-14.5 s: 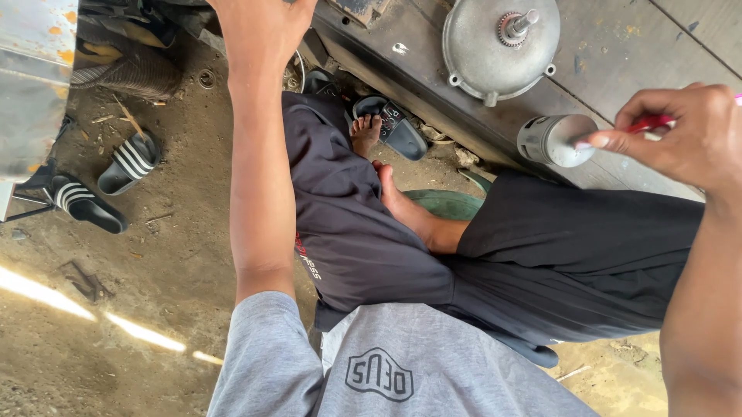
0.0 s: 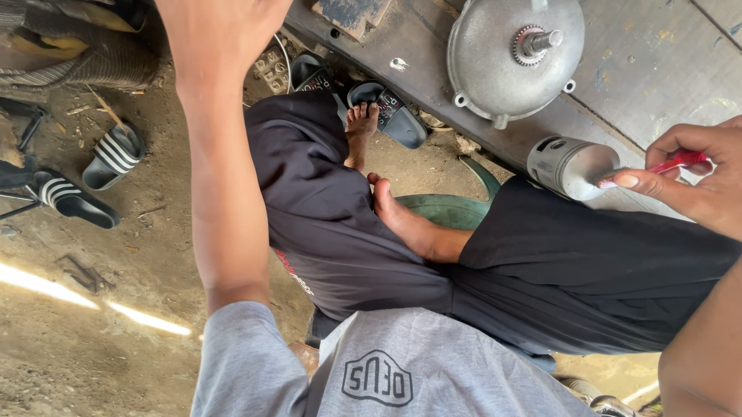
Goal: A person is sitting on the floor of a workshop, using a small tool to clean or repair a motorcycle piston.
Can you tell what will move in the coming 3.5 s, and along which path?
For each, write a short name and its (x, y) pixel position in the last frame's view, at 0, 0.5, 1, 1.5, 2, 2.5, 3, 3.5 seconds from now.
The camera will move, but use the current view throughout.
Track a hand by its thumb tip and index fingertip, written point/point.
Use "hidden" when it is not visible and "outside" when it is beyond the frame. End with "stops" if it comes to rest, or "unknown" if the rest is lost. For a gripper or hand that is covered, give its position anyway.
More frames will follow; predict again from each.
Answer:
red-handled small brush: (663, 167) (660, 168) (664, 156) (642, 165) (666, 161) (643, 173) (662, 156) (676, 161)
right hand: (617, 181)/(655, 176) (617, 183)/(656, 177) (630, 167)/(663, 163) (601, 182)/(633, 171) (626, 175)/(659, 165) (607, 186)/(641, 177) (629, 167)/(658, 163) (646, 173)/(670, 171)

